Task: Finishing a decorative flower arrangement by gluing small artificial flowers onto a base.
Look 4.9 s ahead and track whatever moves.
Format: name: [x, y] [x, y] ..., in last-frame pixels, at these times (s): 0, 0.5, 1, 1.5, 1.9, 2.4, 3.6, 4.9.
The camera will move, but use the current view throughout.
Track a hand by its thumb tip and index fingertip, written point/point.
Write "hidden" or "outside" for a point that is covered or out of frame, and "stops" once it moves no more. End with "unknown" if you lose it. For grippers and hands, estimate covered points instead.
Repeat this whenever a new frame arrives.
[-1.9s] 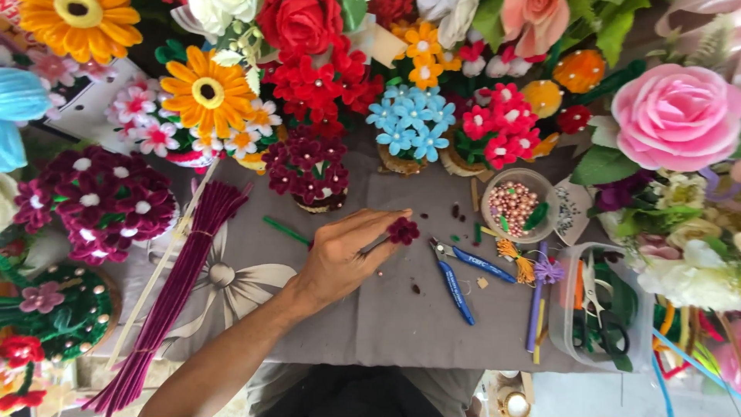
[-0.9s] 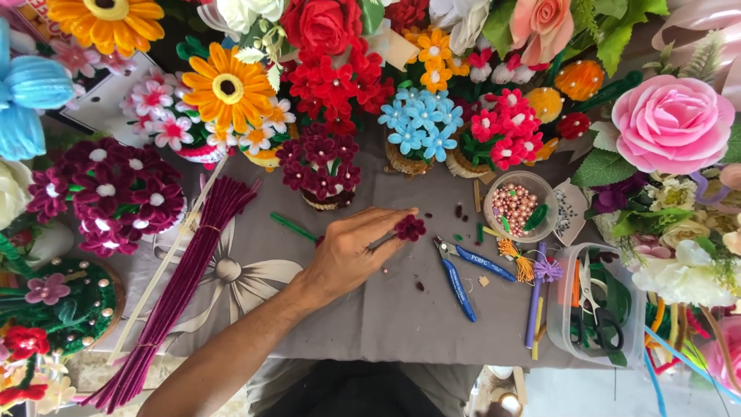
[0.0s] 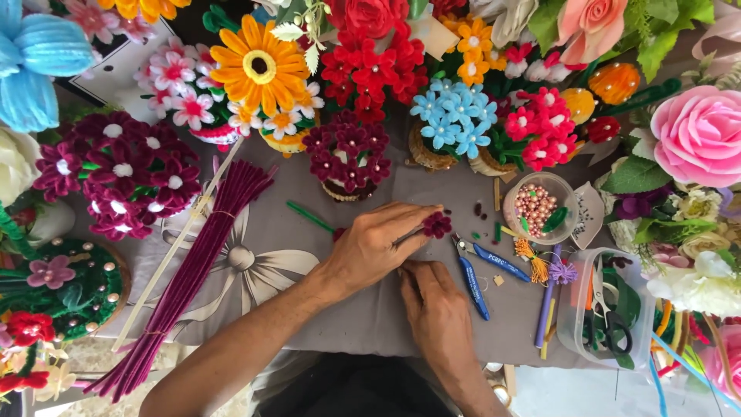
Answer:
single burgundy pipe-cleaner flower with green stem: [435, 225] [437, 229] [440, 236] [444, 239] [444, 240] [443, 241] [444, 241] [460, 241]
tiny pearl bead: [401, 272] [413, 263] [428, 253] [446, 239] hidden hidden hidden hidden
left hand: [428, 235]/[439, 207] [430, 240]/[441, 208] [436, 247]/[446, 218] [435, 249]/[447, 218] [435, 254]/[446, 222] [437, 251]/[448, 225] [436, 253]/[447, 223] [432, 264]/[425, 237]
right hand: [405, 277]/[404, 268] [432, 276]/[439, 269] [445, 244]/[451, 234] [459, 246]/[465, 236] [452, 249]/[465, 227] [450, 242]/[451, 234] [459, 247]/[461, 230] [444, 257]/[439, 244]

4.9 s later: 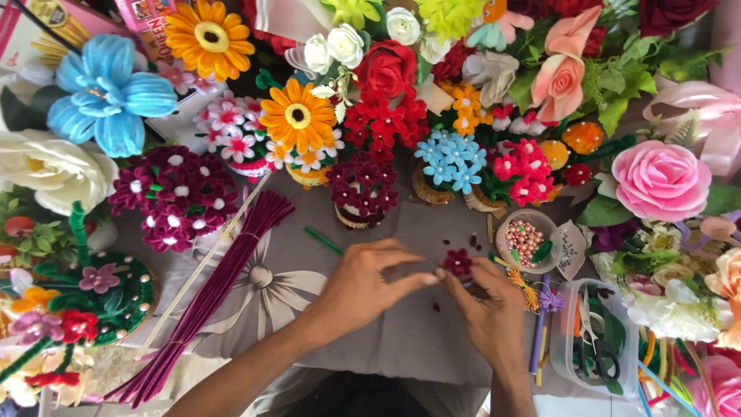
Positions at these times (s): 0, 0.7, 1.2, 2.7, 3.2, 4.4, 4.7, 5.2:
single burgundy pipe-cleaner flower with green stem: [457, 264] [457, 264] [456, 265] [516, 311] [497, 289] [472, 269] [470, 267] [472, 262]
small woven pot of burgundy flowers: [362, 190] [362, 190] [373, 199] [420, 241] [426, 230] stops
left hand: [433, 281]/[426, 260] [388, 232]/[336, 186] [386, 232]/[356, 193] [399, 293]/[427, 249] [417, 282]/[428, 240] [421, 281]/[438, 224] stops
right hand: [443, 278]/[439, 267] [432, 284]/[433, 281] [432, 286]/[431, 279] [452, 294]/[461, 309] [447, 272]/[458, 272] [436, 264]/[445, 247] stops

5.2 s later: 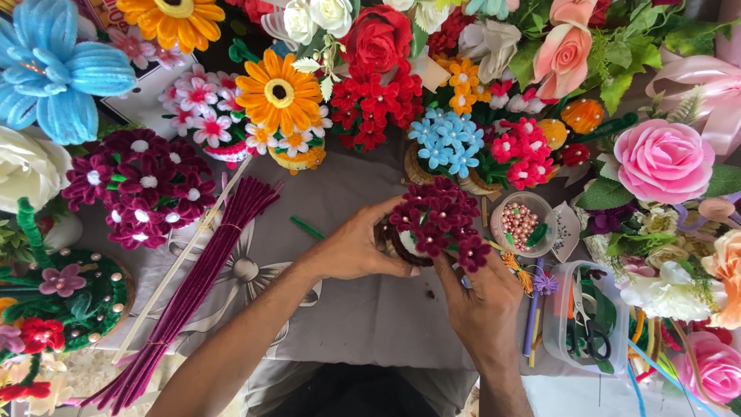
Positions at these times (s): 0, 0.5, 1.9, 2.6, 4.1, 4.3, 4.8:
single burgundy pipe-cleaner flower with green stem: [471, 253] [468, 250] [465, 255] [473, 237] [454, 236] stops
right hand: [437, 255]/[445, 234] [437, 255]/[444, 231] [431, 252]/[438, 262] [435, 251]/[437, 234] [425, 247]/[432, 258] [425, 248]/[432, 259] [425, 247]/[429, 246]

